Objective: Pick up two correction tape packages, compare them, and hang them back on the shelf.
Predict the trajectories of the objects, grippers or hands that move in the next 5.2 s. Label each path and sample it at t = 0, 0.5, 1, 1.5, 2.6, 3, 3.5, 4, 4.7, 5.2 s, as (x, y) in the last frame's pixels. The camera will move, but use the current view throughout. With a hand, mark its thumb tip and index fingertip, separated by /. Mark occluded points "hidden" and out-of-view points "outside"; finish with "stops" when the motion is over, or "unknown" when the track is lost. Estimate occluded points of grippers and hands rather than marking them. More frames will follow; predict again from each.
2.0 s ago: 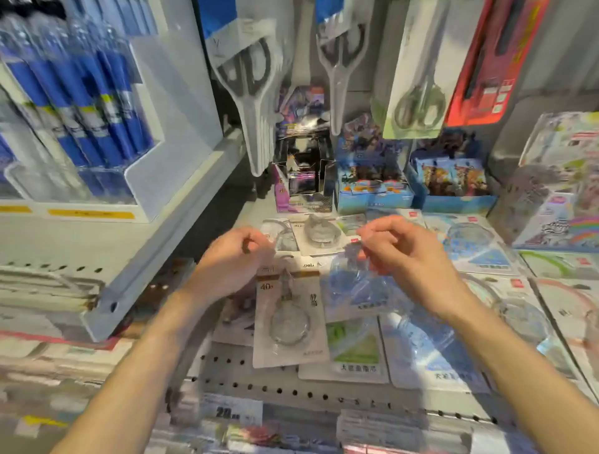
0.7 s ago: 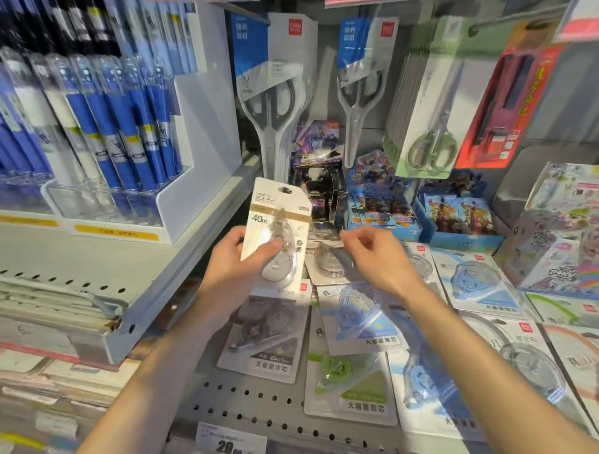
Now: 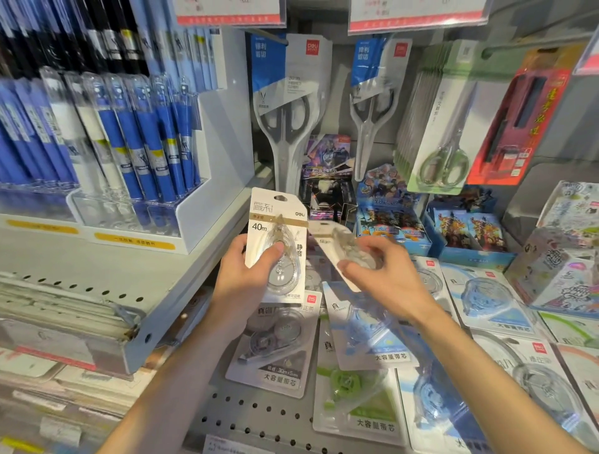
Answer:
cream 40m correction tape pack: (277, 245) (307, 255) (332, 276) outside outside hidden hidden hidden outside outside
cream 40m correction tape pack: (344, 253) (349, 254) (408, 287) outside hidden hidden hidden outside hidden hidden
left hand: (279, 245)/(271, 236) (325, 254)/(311, 239) (346, 287)/(329, 253) outside outside outside unknown
right hand: (341, 264)/(353, 243) (341, 279)/(356, 238) (400, 312)/(403, 286) outside outside unknown

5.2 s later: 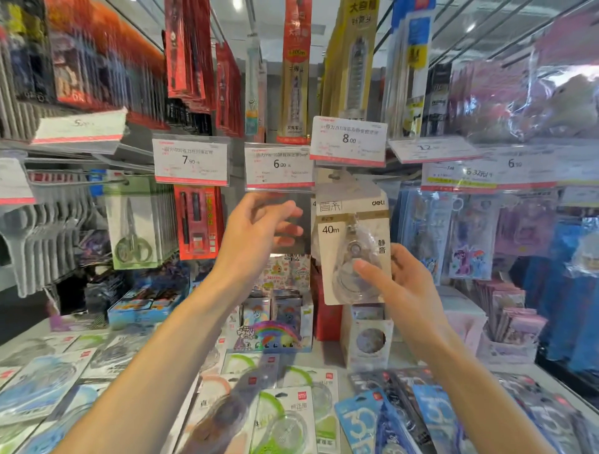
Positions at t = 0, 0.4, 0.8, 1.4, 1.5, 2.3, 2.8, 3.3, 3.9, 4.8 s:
cream 40m correction tape pack: (354, 243) (364, 231) (356, 232) (330, 218) (328, 219) (327, 225) stops
blue correction tape pack: (33, 386) (33, 386) (33, 386) (33, 386) (33, 386) (33, 386) (33, 386) (33, 386) (38, 389) (27, 358)
6.00 price tag: (279, 167) (278, 154) (279, 154) (281, 166) (281, 166) stops
left hand: (290, 203)/(286, 196) (277, 179)/(280, 176) (271, 174)/(280, 174) (276, 189)/(283, 194) (275, 190)/(283, 195) (221, 349)/(228, 353) (88, 426)/(93, 428) outside (59, 348)/(61, 355) outside
right hand: (356, 261)/(361, 253) (371, 243)/(372, 227) (363, 239)/(363, 229) (335, 229)/(337, 229) (329, 226)/(332, 230) (366, 374)/(362, 380) (267, 427)/(255, 435) (89, 380)/(83, 381) (45, 364)/(81, 361) (28, 348)/(45, 344)

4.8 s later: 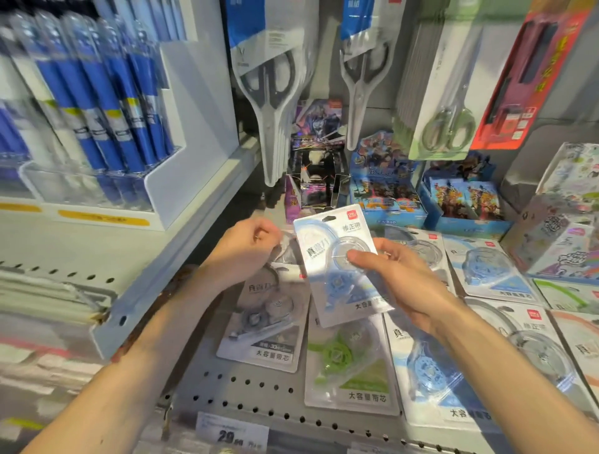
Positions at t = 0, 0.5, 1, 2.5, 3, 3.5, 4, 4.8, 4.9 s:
blue correction tape pack: (343, 266) (344, 273) (354, 245) outside outside outside outside outside outside
grey correction tape pack: (267, 316) (270, 312) (290, 251) hidden hidden hidden hidden outside outside
left hand: (278, 231)/(282, 236) (273, 249)/(265, 252) (283, 185)/(285, 187) outside outside unknown
right hand: (348, 256)/(347, 251) (348, 260)/(346, 255) (369, 236)/(356, 231) outside outside outside outside outside outside

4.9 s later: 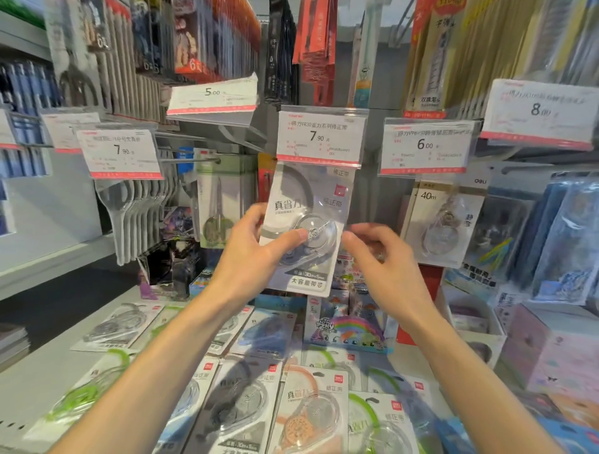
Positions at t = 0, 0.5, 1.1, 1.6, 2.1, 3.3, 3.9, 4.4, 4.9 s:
grey correction tape pack: (306, 229) (352, 232) (330, 199) (332, 204) (321, 198) stops
grey correction tape pack: (117, 326) (117, 326) (117, 326) (117, 326) (117, 326) (117, 326) (117, 326) (118, 323) (110, 300)
7.90 price tag: (321, 138) (321, 138) (319, 120) (320, 125) (321, 133) hidden hidden hidden hidden
left hand: (303, 232)/(290, 214) (306, 194)/(300, 180) (284, 129)/(296, 143) (288, 126)/(292, 144) (293, 145)/(295, 155) (190, 363)/(193, 364) (47, 317)/(56, 317) (127, 328)/(128, 311) (120, 307)/(116, 288)
right hand: (346, 233)/(349, 228) (366, 230)/(377, 220) (340, 188)/(352, 180) (346, 182)/(354, 188) (327, 205)/(338, 207) (351, 390)/(345, 395) (180, 352)/(174, 354) (144, 331)/(138, 331) (135, 310)/(143, 309)

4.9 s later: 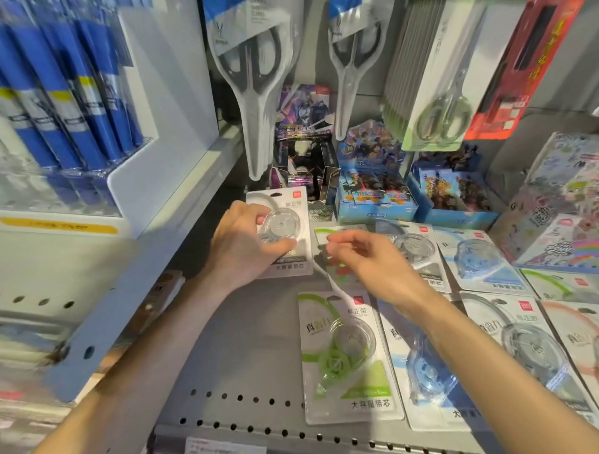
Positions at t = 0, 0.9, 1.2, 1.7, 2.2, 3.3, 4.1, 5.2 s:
grey correction tape pack: (279, 232) (289, 235) (283, 242) (278, 240) (284, 229) (357, 216) outside hidden
green correction tape pack: (348, 356) (348, 356) (347, 357) (336, 367) (374, 279) (477, 225) outside outside
left hand: (294, 240)/(271, 214) (290, 233)/(289, 221) (284, 239)/(282, 226) (278, 236)/(274, 223) (287, 222)/(282, 210) (377, 222)/(354, 187) outside unknown
right hand: (329, 245)/(327, 241) (357, 281)/(357, 279) (347, 307)/(355, 289) (346, 309)/(352, 293) (400, 231)/(396, 224) (472, 237)/(465, 223) outside outside

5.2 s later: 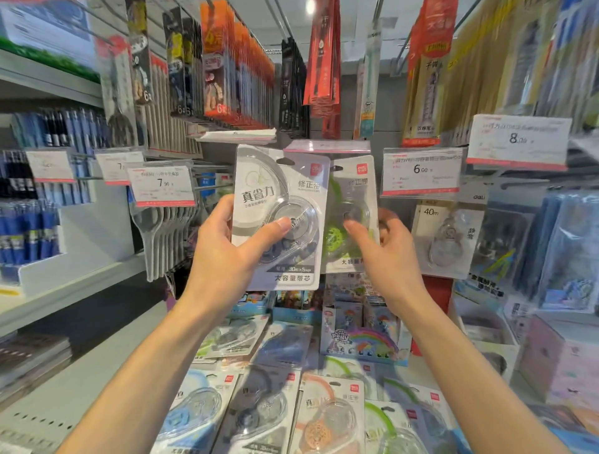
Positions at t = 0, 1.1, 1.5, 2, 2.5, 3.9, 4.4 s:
grey correction tape pack: (279, 217) (324, 249) (350, 248) (337, 221) (340, 221) stops
green correction tape pack: (350, 215) (332, 186) (332, 186) hidden hidden hidden hidden
7.90 price tag: (328, 147) (328, 161) (328, 161) (329, 146) (330, 154) hidden hidden
left hand: (285, 218)/(267, 195) (325, 246)/(316, 235) (304, 205)/(301, 198) (297, 148)/(310, 165) (302, 160)/(312, 175) (206, 318)/(211, 317) (170, 315)/(172, 316)
right hand: (347, 219)/(359, 213) (348, 262)/(343, 261) (362, 254)/(366, 251) (350, 230)/(356, 225) (349, 219)/(361, 218) (339, 349)/(332, 352) (245, 327)/(240, 329)

